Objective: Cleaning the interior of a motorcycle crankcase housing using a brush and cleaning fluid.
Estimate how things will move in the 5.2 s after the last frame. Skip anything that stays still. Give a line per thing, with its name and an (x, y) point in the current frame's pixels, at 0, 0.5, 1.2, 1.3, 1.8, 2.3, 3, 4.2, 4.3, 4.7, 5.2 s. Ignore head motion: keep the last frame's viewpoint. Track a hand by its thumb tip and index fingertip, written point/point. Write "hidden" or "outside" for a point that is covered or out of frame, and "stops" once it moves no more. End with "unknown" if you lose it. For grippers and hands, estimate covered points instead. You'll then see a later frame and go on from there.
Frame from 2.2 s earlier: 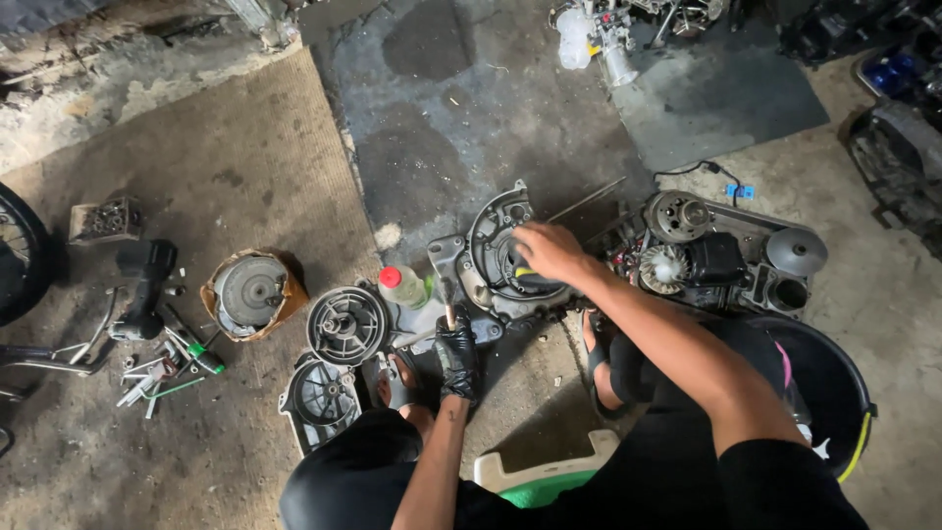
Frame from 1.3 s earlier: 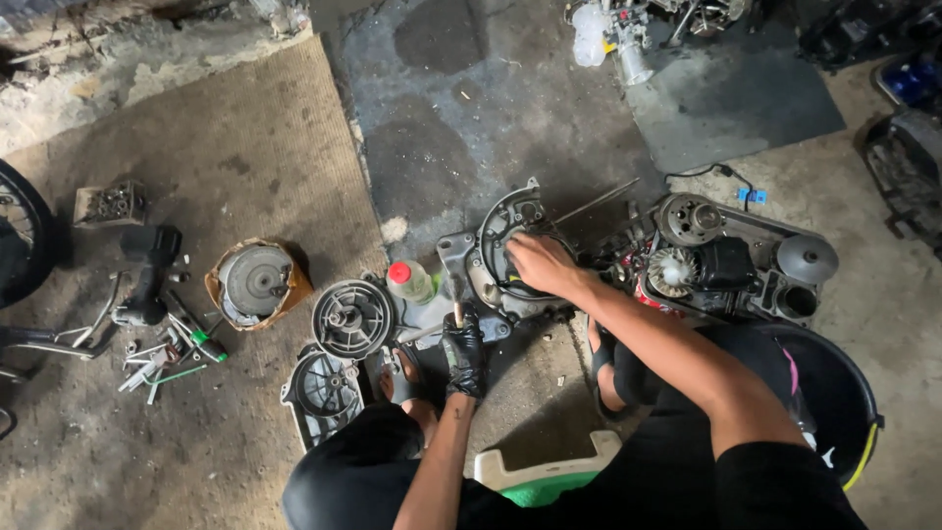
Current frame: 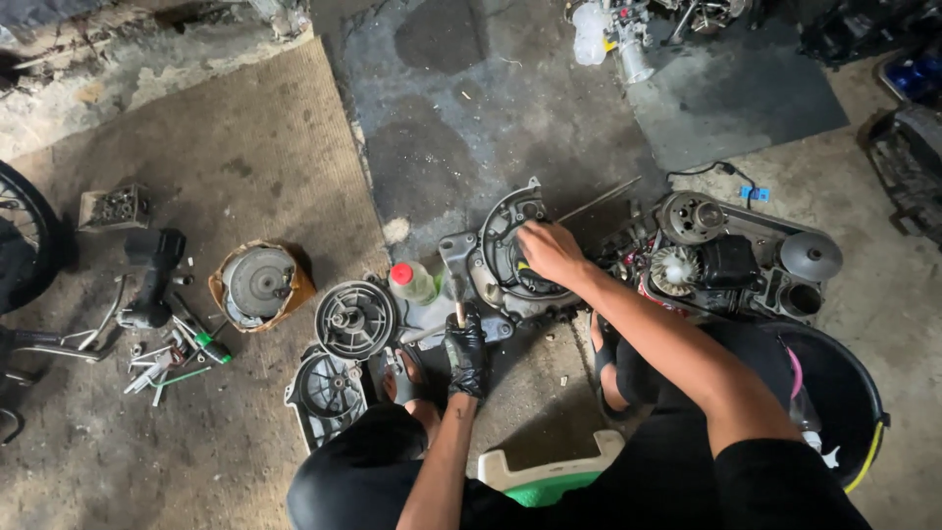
gray and yellow cleaning cloth: (528, 264) (525, 272) (526, 283) (526, 278) (543, 253) (573, 258) (593, 226) (581, 248) (580, 242) (570, 244) (567, 238)
left hand: (471, 307)/(473, 319) (471, 307)/(472, 316) (469, 309)/(472, 320) (470, 308)/(472, 319) (466, 304)/(469, 315) (465, 304)/(468, 314) (466, 303)/(468, 312) (458, 308)/(454, 312) (458, 303)/(457, 310) (464, 305)/(464, 310) (467, 298)/(468, 308)
right hand: (522, 245)/(518, 240) (515, 262)/(514, 260) (518, 272)/(510, 273) (517, 270)/(512, 270) (537, 238)/(537, 235) (567, 240)/(572, 242) (590, 212)/(583, 206) (565, 229)/(556, 225) (568, 216)/(561, 212) (554, 218)/(545, 214) (552, 213)/(547, 205)

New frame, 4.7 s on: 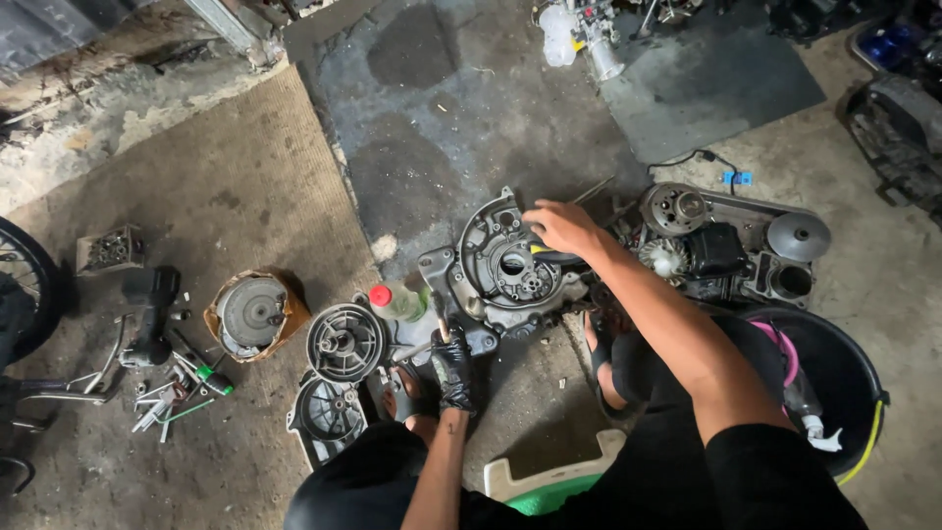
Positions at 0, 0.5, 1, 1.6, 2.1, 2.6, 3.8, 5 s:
gray and yellow cleaning cloth: (551, 250) (548, 244) (544, 248) (521, 247) (517, 248) (521, 199) (483, 290) (491, 317)
right hand: (533, 226)/(523, 222) (530, 221)/(525, 213) (523, 229)/(523, 220) (507, 233)/(505, 221) (505, 228)/(513, 225) (516, 176)/(521, 164) (462, 273)/(460, 271) (487, 336)/(487, 326)

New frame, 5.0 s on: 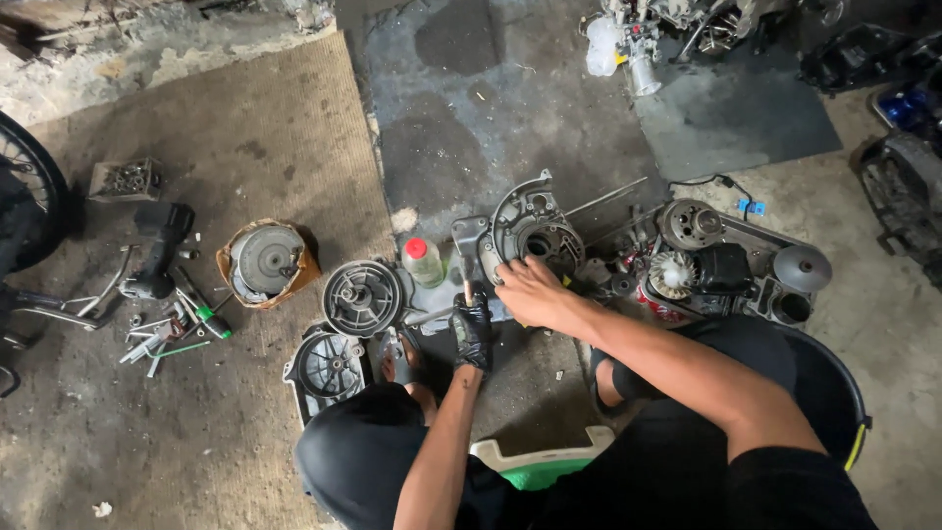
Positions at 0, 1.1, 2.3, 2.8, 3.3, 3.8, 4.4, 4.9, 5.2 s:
gray and yellow cleaning cloth: (518, 283) (555, 286) (561, 237) stops
paintbrush with red-tipped handle: (468, 289) (469, 285) (491, 314) (512, 304) (542, 284) (526, 290) (540, 287) (542, 306) (548, 306)
left hand: (473, 280)/(476, 293) (478, 288)/(471, 297) (475, 278)/(490, 279) (482, 282)/(485, 290) (490, 303)/(478, 304) (480, 299)/(480, 307) (480, 306)/(475, 304) (481, 298)/(477, 304) (483, 296)/(477, 305)
right hand: (508, 303)/(508, 295) (552, 286)/(543, 269) (524, 282)/(505, 260) (512, 320)/(500, 304) (545, 296)/(535, 292) (528, 308)/(531, 313) (534, 301)/(532, 302) (539, 319)/(540, 317) (542, 315)/(541, 313)

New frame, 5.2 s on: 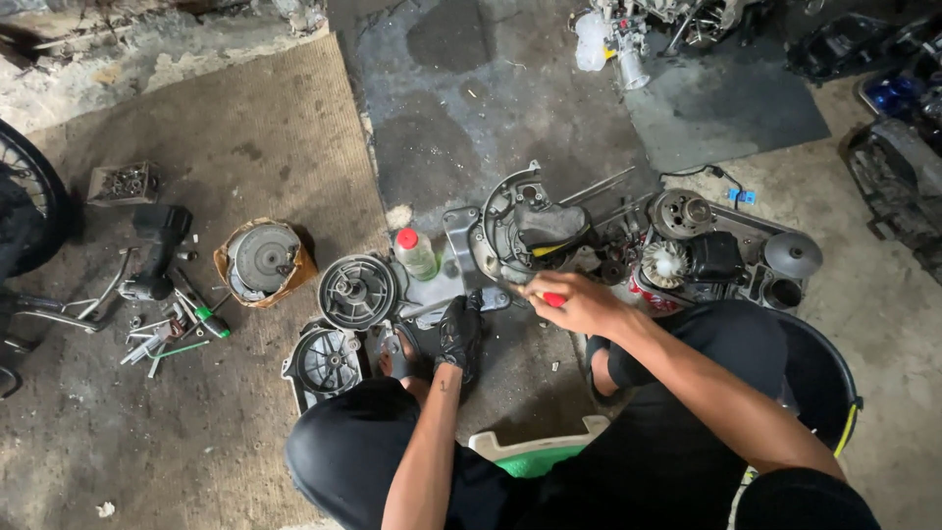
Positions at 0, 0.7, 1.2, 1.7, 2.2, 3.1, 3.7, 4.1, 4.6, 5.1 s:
gray and yellow cleaning cloth: (553, 228) (553, 228) (553, 228) (541, 237) (533, 272) (544, 288) (600, 275) (563, 304) (562, 234) (556, 226)
paintbrush with red-tipped handle: (539, 294) (552, 254) (485, 266) (454, 275) (459, 272) stops
left hand: (477, 289)/(472, 298) (479, 289)/(465, 307) (514, 267)/(485, 273) (473, 287)/(467, 298) (473, 279)/(466, 287) (461, 279)/(460, 290) (461, 285)/(462, 297) (478, 284)/(473, 297) stops
right hand: (534, 303)/(532, 302) (550, 258)/(543, 255) (503, 275)/(491, 233) (536, 230)/(537, 213) (524, 300)/(510, 289) (529, 287)/(528, 276) (600, 272)/(599, 271) (550, 291)/(550, 284) (553, 218)/(549, 210) (550, 224)/(543, 216)

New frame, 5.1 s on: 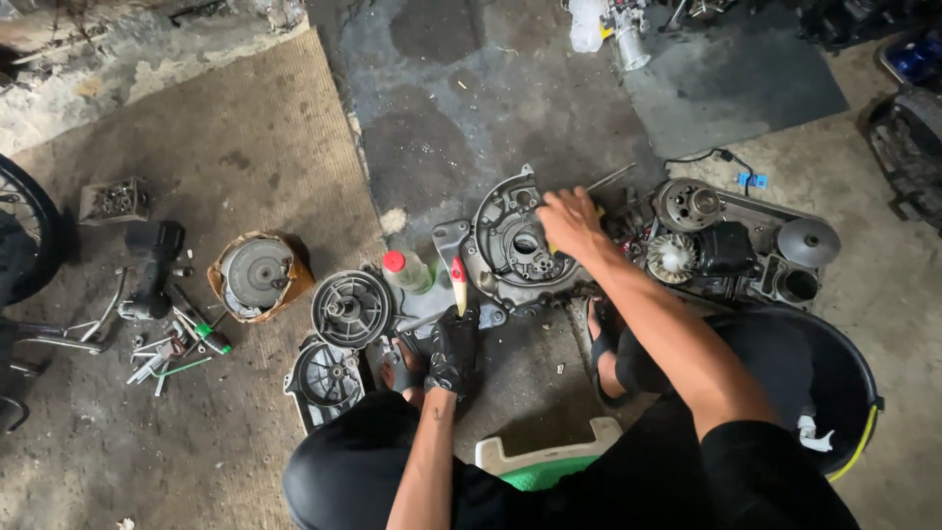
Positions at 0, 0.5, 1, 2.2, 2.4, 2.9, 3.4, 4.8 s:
gray and yellow cleaning cloth: (556, 233) (601, 212) (601, 231) (598, 209) (618, 185) (624, 176) (630, 190) (630, 190)
paintbrush with red-tipped handle: (459, 290) (462, 285) (458, 292) (465, 287) (464, 286) (471, 283) (442, 273) (511, 252)
left hand: (474, 299)/(474, 316) (490, 284)/(483, 301) (463, 310)/(458, 318) (477, 303)/(465, 308) (485, 297)/(473, 301) (487, 292)/(473, 291) (463, 284)/(454, 280) (406, 285)/(382, 274)
right hand: (550, 231)/(543, 222) (579, 201)/(571, 197) (594, 227)/(588, 228) (581, 201)/(577, 198) (616, 171)/(609, 156) (607, 188)/(617, 156) (529, 228)/(522, 209) (514, 244)/(510, 241)

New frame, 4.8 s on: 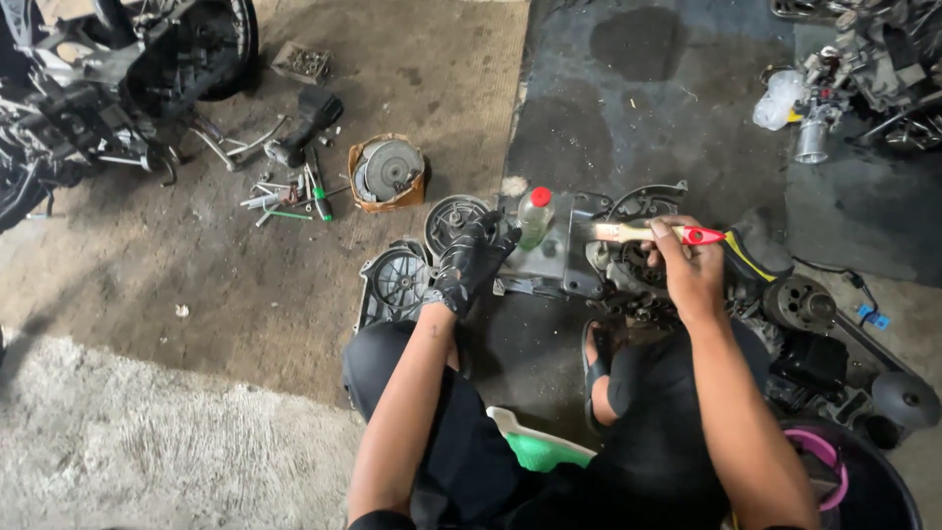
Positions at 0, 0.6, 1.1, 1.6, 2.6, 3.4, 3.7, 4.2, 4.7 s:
paintbrush with red-tipped handle: (648, 233) (649, 224) (637, 213) (532, 200) (448, 193) (466, 191) (454, 190) (468, 221) (472, 240)
clear plastic bottle with red cap: (534, 218) (538, 223) (507, 220) (388, 249) (436, 205) (437, 203) (423, 203) (370, 211) (377, 218)
left hand: (523, 229)/(504, 212) (555, 212)/(540, 187) (493, 202)/(481, 189) (383, 227)/(366, 217) (430, 194)/(419, 178) (434, 225)/(405, 173) (427, 214)/(398, 177) (395, 215)/(362, 197) (403, 221)/(376, 209)
right hand: (655, 226)/(651, 223) (659, 218)/(653, 217) (640, 207)/(637, 203) (530, 197)/(531, 191) (425, 233)/(426, 181) (429, 213)/(439, 171) (421, 213)/(426, 173) (460, 224)/(464, 220) (470, 249)/(471, 245)

